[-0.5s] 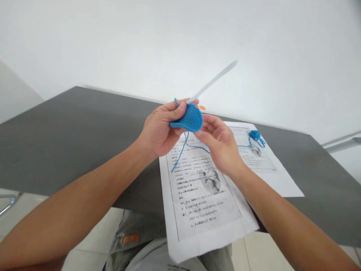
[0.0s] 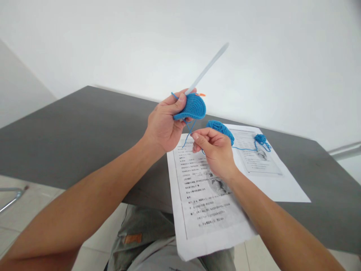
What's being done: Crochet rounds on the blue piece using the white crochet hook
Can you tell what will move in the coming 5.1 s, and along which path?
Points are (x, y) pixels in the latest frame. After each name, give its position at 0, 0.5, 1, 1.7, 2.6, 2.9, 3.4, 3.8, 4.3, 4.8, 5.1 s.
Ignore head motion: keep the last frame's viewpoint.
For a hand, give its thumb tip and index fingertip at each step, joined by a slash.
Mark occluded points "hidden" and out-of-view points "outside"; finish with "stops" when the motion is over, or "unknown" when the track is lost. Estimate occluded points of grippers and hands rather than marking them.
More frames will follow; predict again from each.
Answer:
white crochet hook: (203, 73) (212, 75) (249, 111) (257, 159) (250, 136) (234, 100) (234, 103) (237, 102) (218, 90) (204, 79) (200, 70)
blue crocheted piece: (192, 108) (195, 110) (204, 139) (211, 161) (212, 151) (203, 131) (206, 132) (206, 133) (199, 120) (188, 110) (183, 105)
left hand: (188, 92)/(195, 94) (193, 92)/(202, 94) (219, 114)/(221, 116) (237, 148)/(233, 151) (230, 133)/(226, 137) (208, 112)/(216, 115) (210, 113)/(216, 116) (212, 112)/(217, 117) (198, 104)/(206, 107) (187, 95)/(194, 97) (183, 88)/(188, 86)
right hand: (190, 134)/(192, 138) (191, 148)/(195, 154) (209, 134)/(203, 137) (217, 135)/(213, 133) (215, 129)/(219, 135) (211, 131)/(210, 136) (207, 134)/(212, 139) (198, 138)/(207, 146) (190, 144)/(195, 148) (201, 162)/(207, 171) (208, 162)/(217, 173)

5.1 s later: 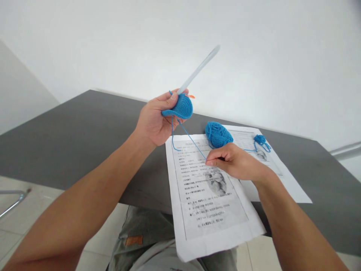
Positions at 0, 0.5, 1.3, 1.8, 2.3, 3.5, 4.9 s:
white crochet hook: (195, 74) (232, 128) (232, 129) (237, 131) (238, 131) (237, 130) (242, 129)
blue crocheted piece: (180, 107) (209, 141) (209, 145) (209, 142) (208, 141) (207, 145) (205, 143)
left hand: (180, 91)/(184, 90) (216, 127)/(218, 131) (223, 137)/(211, 108) (222, 136)/(214, 111) (223, 133)/(210, 104) (223, 140)/(205, 104) (217, 135)/(205, 105)
right hand: (205, 162)/(215, 173) (232, 131)/(225, 121) (235, 124)/(227, 125) (231, 131)/(229, 124) (232, 131)/(232, 122) (238, 128)/(233, 124) (243, 127)/(237, 124)

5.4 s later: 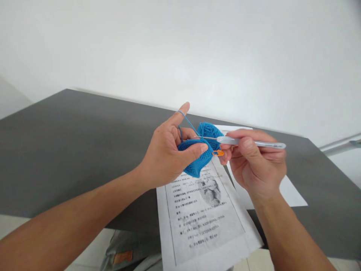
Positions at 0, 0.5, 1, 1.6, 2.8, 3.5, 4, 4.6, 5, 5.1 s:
white crochet hook: (240, 142) (248, 143) (247, 145) (237, 142) (248, 145) (246, 152) (237, 156) (223, 161) (234, 153) (235, 153)
blue crocheted piece: (196, 157) (193, 154) (193, 153) (194, 154) (194, 155) (193, 150) (191, 144) (193, 148) stops
left hand: (210, 148)/(185, 105) (208, 147)/(189, 107) (207, 144)/(189, 105) (207, 145)/(202, 114) (206, 149)/(193, 109) (201, 142)/(194, 106) (194, 137)/(195, 103) (194, 138)/(206, 113) (210, 139)/(203, 105) (212, 139)/(203, 105)
right hand: (243, 140)/(233, 134) (245, 142)/(236, 137) (238, 144)/(235, 137) (235, 139)/(229, 133) (243, 143)/(236, 138) (224, 149)/(224, 142) (215, 147)/(214, 145) (205, 152)/(202, 151) (217, 149)/(218, 140) (220, 149)/(221, 140)

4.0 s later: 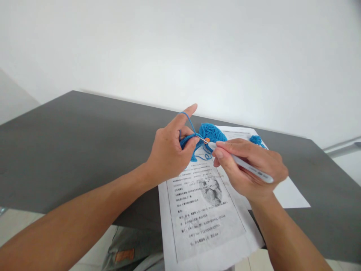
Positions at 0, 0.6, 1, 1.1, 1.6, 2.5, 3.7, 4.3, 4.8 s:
white crochet hook: (234, 159) (222, 163) (231, 155) (231, 156) (217, 156) (221, 156) (245, 158) (237, 163) (252, 166)
blue crocheted piece: (192, 146) (194, 150) (195, 150) (195, 150) (192, 146) (188, 143) (189, 155) (185, 150) (188, 160)
left hand: (195, 139)/(195, 107) (194, 141)/(206, 117) (209, 142)/(203, 109) (211, 142)/(203, 110) (209, 135)/(198, 110) (202, 134)/(192, 105) (205, 152)/(208, 118) (196, 151)/(205, 121) (205, 159)/(214, 129)
right hand: (214, 149)/(212, 149) (205, 154)/(202, 153) (215, 151)/(216, 144) (218, 152)/(219, 144) (205, 154)/(202, 140) (211, 156)/(204, 145) (239, 152)/(233, 147) (223, 163)/(220, 156) (237, 164)/(239, 155)

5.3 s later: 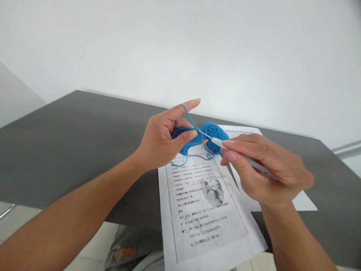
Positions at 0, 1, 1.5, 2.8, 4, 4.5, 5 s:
white crochet hook: (236, 154) (238, 162) (231, 153) (237, 143) (215, 161) (221, 156) (224, 162)
blue crocheted piece: (187, 140) (183, 143) (186, 136) (195, 146) (187, 145) (186, 142) (184, 141)
left hand: (199, 134)/(199, 102) (195, 139)/(204, 107) (198, 128)/(191, 91) (211, 139)/(190, 88) (203, 121)/(195, 91) (204, 128)/(192, 93) (199, 130)/(193, 97)
right hand: (221, 155)/(221, 142) (221, 165)/(223, 152) (218, 152)/(222, 139) (278, 126)/(226, 136) (203, 163)/(210, 140) (212, 160)/(209, 143) (216, 167)/(211, 150)

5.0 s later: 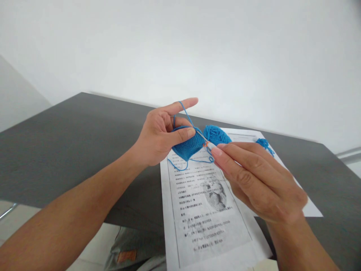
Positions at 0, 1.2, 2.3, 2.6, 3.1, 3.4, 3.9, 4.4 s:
white crochet hook: (228, 166) (246, 165) (225, 154) (218, 159) (215, 157) (221, 159) (230, 154) (234, 156)
blue crocheted piece: (188, 144) (184, 152) (195, 148) (195, 148) (194, 146) (192, 149) (189, 146) (187, 147)
left hand: (204, 134)/(197, 101) (200, 152)/(212, 116) (209, 138)/(203, 103) (212, 138)/(205, 110) (216, 134)/(206, 111) (211, 133)/(207, 107) (206, 135)/(204, 110) (203, 137)/(205, 114)
right hand: (220, 170)/(216, 153) (230, 166)/(230, 155) (223, 148)/(215, 141) (206, 157)/(202, 143) (203, 158)/(201, 141) (207, 160)/(222, 141) (215, 159)/(219, 142) (221, 159)/(226, 146)

